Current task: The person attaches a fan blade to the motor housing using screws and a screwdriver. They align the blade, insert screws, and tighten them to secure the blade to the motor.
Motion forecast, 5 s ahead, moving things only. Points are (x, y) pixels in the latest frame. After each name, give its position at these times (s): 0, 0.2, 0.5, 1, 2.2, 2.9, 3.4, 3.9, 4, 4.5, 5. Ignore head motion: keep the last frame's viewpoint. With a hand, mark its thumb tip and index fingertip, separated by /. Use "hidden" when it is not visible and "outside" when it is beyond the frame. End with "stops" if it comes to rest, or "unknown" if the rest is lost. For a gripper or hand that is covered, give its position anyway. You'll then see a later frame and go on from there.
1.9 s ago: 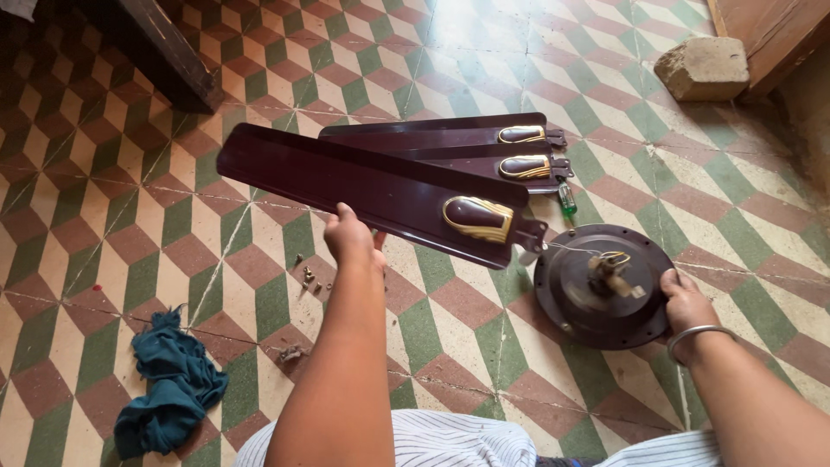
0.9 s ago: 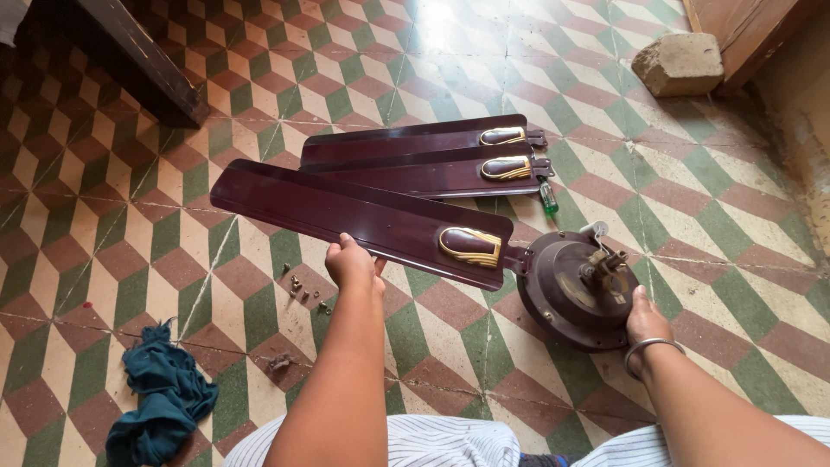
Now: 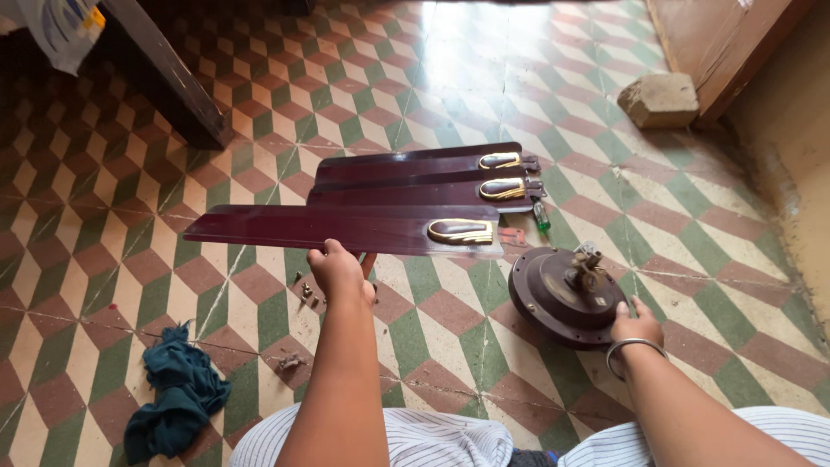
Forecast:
maroon fan blade: (348, 230) (345, 228) (348, 215) (347, 202) (382, 239) (359, 234) (360, 227) (364, 224) (364, 223) (374, 233) (377, 241)
left hand: (328, 243)/(328, 240) (333, 238)/(333, 232) (353, 221)/(352, 215) (353, 212)/(351, 207) (375, 239)/(362, 239) (374, 241)/(359, 248) (387, 240)/(371, 254) (391, 238)/(376, 251) (392, 236)/(377, 250) (394, 238)/(375, 248) (391, 245)/(374, 255)
right hand: (624, 302)/(640, 296) (577, 275)/(604, 245) (525, 278)/(514, 246) (500, 264)/(490, 266) (528, 251)/(512, 255) (552, 298)/(596, 251) (558, 314)/(590, 262) (573, 283)/(585, 259) (574, 280)/(593, 266) (565, 279)/(594, 260) (552, 278)/(581, 255)

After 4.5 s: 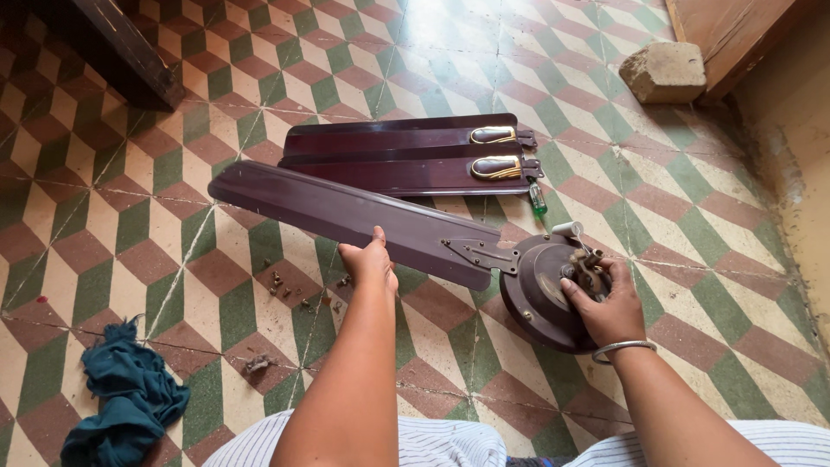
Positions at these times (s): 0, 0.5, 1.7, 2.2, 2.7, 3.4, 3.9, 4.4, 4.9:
small metal screw: hidden hidden hidden hidden hidden hidden (384, 278) (436, 267) (453, 274)
left hand: (378, 229)/(356, 238) (375, 235)/(355, 245) (344, 264)/(342, 270) (295, 298)/(295, 298) (302, 289)/(301, 286) (319, 301)/(312, 304) (384, 280)/(381, 277) (427, 269)/(428, 259) (449, 273)/(443, 267)
right hand: (564, 283)/(595, 264) (551, 282)/(583, 259) (540, 290)/(562, 253) (531, 306)/(560, 259) (528, 290)/(558, 249) (375, 299)/(376, 293) (388, 276)/(386, 280) (445, 264)/(436, 264) (464, 269)/(456, 268)

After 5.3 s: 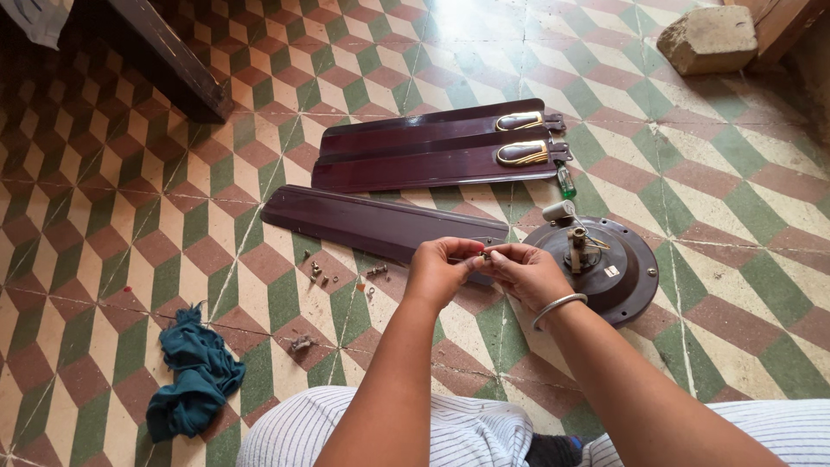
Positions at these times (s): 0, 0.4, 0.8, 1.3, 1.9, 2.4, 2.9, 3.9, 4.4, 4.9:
round fan motor housing: (587, 270) (587, 270) (587, 270) (587, 270) (587, 270) (587, 270) (588, 265) (618, 272) (604, 274) (602, 272)
small metal screw: (486, 256) (489, 259) (496, 258) (517, 249) hidden hidden (521, 366) stops
small metal washer: hidden hidden hidden (512, 255) (500, 292) (491, 320) stops
left hand: (482, 261)/(482, 249) (485, 261)/(488, 254) (498, 259)/(496, 254) (501, 261)/(510, 251) (437, 258)/(406, 263) (431, 255)/(424, 256) (430, 257)/(415, 255) (440, 270)/(416, 269) (445, 260)/(416, 252) (443, 265)/(416, 258)
right hand: (494, 254)/(485, 254) (498, 259)/(487, 254) (495, 263)/(489, 253) (520, 251)/(518, 251) (498, 326)/(487, 322) (506, 319)/(504, 315) (544, 274)/(573, 243) (617, 258)/(667, 263) (594, 260)/(646, 258) (585, 260)/(642, 242)

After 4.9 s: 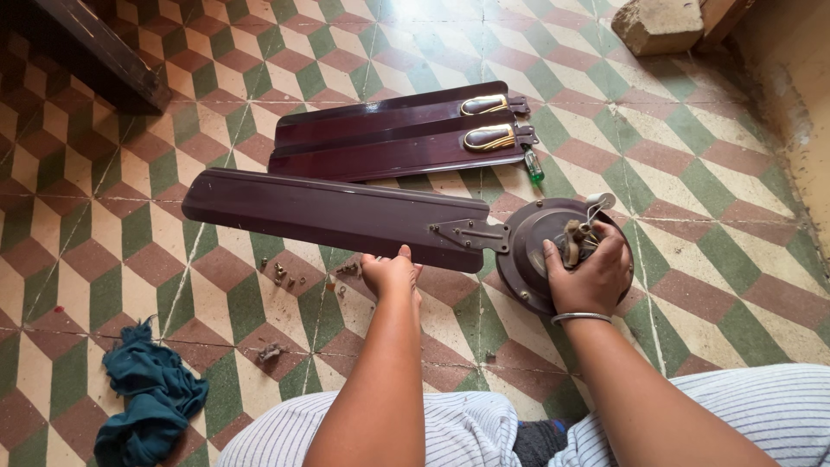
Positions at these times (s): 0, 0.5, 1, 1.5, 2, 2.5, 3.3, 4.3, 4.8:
maroon fan blade: (340, 218) (342, 231) (340, 240) (337, 236) stops
small metal screw: (490, 357) (490, 357) (490, 357) (490, 357) (490, 357) (490, 357) (472, 276) (483, 246) (481, 246)
small metal washer: (457, 311) (457, 311) (457, 311) (457, 311) (458, 306) (465, 297) (469, 266) (479, 247) (479, 247)
left hand: (406, 256)/(378, 250) (399, 266)/(373, 263) (399, 269)/(375, 269) (403, 257)/(366, 275) (461, 310)/(455, 298) (466, 302)/(459, 299) (467, 263)/(472, 258) (477, 251)/(480, 240) (476, 250)/(480, 238)
right hand: (546, 247)/(599, 226) (537, 250)/(574, 214) (534, 248)/(571, 209) (501, 271)/(501, 239) (498, 283)/(506, 234) (482, 312)/(473, 290) (475, 287)/(475, 277) (488, 254)/(486, 242) (488, 255)/(487, 244)

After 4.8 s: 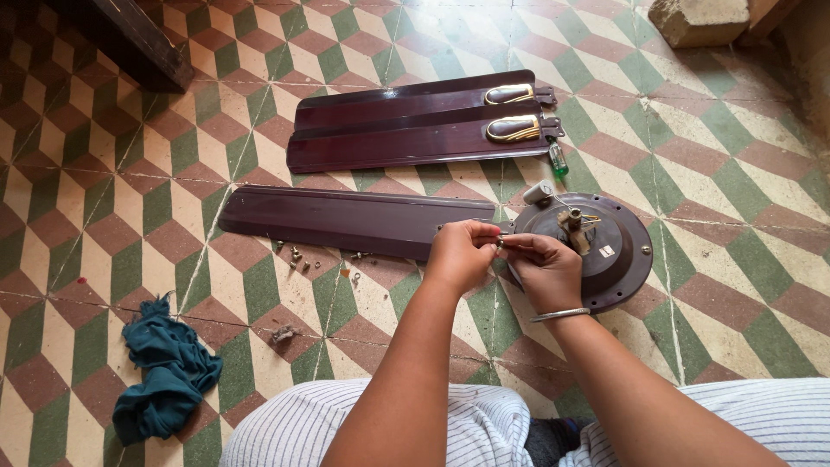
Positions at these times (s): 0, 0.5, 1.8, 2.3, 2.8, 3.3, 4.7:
maroon fan blade: (358, 222) (358, 222) (352, 226) (354, 233) (347, 231) (348, 232) (358, 242)
small metal screw: (501, 241) (502, 240) (519, 224) (520, 223) (502, 222) (500, 227) hidden
left hand: (494, 245)/(498, 234) (497, 243)/(503, 235) (437, 252)/(420, 252) (439, 260)/(422, 264) (436, 255)/(415, 262) (438, 253)/(417, 261) (434, 255)/(423, 274)
right hand: (507, 251)/(506, 239) (507, 248)/(507, 239) (522, 230)/(526, 222) (521, 227)/(521, 217) (512, 213)/(505, 215) (510, 219)/(504, 220) (518, 303)/(492, 271)

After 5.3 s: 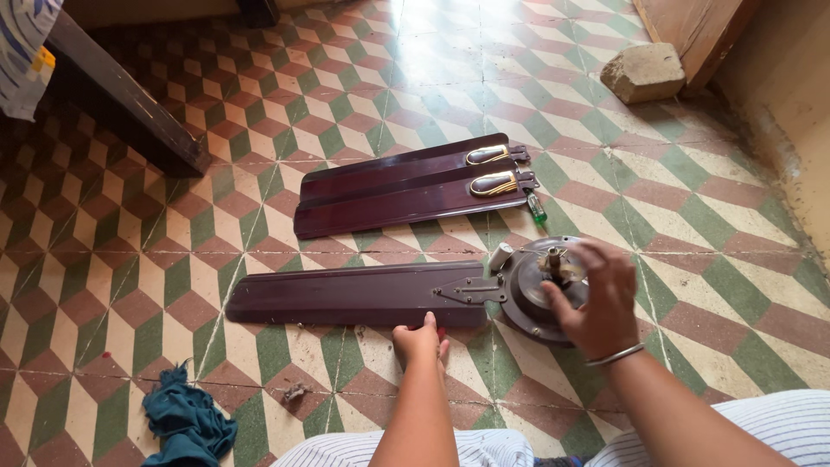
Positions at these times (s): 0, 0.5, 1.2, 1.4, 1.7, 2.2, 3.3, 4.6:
small metal washer: hidden hidden hidden hidden hidden (473, 252) hidden (499, 258)
left hand: (430, 317)/(418, 324) (430, 319)/(422, 331) (479, 269)/(475, 267) (474, 251)/(470, 251) (478, 245)/(465, 254) (471, 260)/(462, 265) (483, 275)/(485, 273) (495, 265)/(497, 255)
right hand: (544, 290)/(570, 249) (535, 294)/(579, 251) (539, 290)/(575, 255) (547, 288)/(583, 256) (549, 287)/(583, 256) (540, 292)/(589, 255) (562, 276)/(614, 256) (509, 267)/(506, 259)

